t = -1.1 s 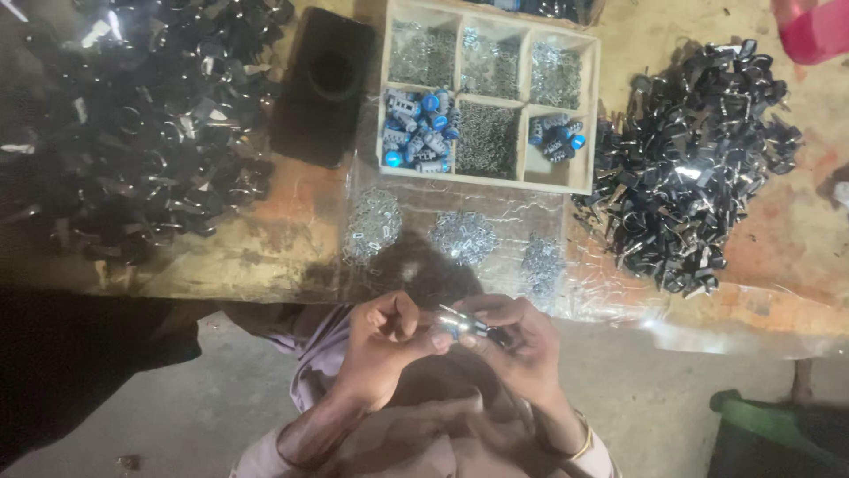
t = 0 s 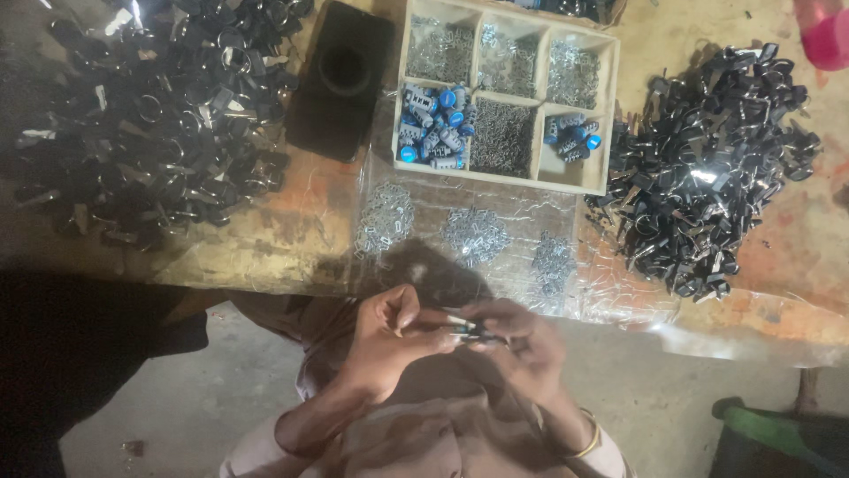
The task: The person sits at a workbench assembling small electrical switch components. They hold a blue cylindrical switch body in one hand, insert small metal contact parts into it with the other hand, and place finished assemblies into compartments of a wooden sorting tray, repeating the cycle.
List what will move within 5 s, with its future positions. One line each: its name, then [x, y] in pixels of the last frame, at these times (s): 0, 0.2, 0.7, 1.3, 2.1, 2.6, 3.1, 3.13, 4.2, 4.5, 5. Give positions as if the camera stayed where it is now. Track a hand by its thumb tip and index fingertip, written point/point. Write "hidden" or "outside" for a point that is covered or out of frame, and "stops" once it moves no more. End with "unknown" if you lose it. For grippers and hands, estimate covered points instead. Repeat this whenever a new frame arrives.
blue and silver cylinder body: [450, 332] [443, 325] [443, 328] [440, 331] [447, 331] [486, 225] outside outside hidden hidden hidden
bunch of black-headed keys: [483, 333] [495, 319] [487, 327] [484, 328] [476, 330] hidden hidden hidden hidden hidden hidden
left hand: [445, 334]/[404, 323] [433, 324]/[392, 318] [435, 326]/[393, 324] [430, 331]/[388, 328] [442, 334]/[398, 322] [406, 327]/[380, 319] [393, 328]/[378, 317] [393, 326]/[378, 316] [559, 138]/[569, 131] [550, 142]/[557, 144] [596, 148]/[596, 135]
right hand: [478, 342]/[494, 323] [497, 332]/[513, 314] [492, 354]/[489, 341] [487, 350]/[488, 342] [476, 353]/[471, 339] [535, 238]/[500, 217] outside [590, 27]/outside [654, 205]/[658, 198] [656, 214]/[662, 195] [650, 210]/[661, 214]

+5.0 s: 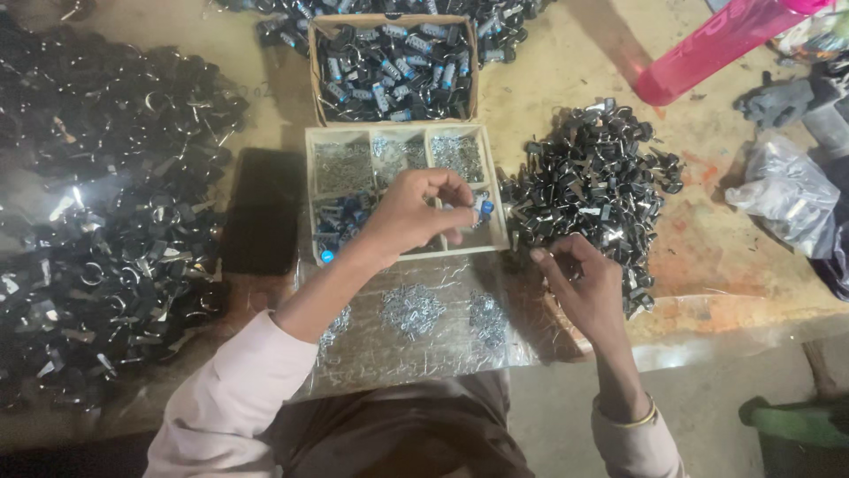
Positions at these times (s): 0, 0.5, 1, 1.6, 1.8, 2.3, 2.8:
blue and silver cylinder body: [475, 211] [416, 189] [344, 213] [372, 221] [376, 220] [383, 217] [379, 223]
left hand: [467, 221]/[465, 210] [396, 207]/[421, 161] [346, 230]/[334, 219] [374, 233]/[379, 210] [372, 230]/[374, 206] [380, 233]/[376, 210] [378, 237]/[373, 219]
right hand: [539, 254]/[551, 255] [466, 279]/[469, 262] [414, 246]/[411, 234] [411, 211]/[410, 203] [410, 211]/[411, 202] [405, 215]/[399, 208] [400, 220]/[389, 213]

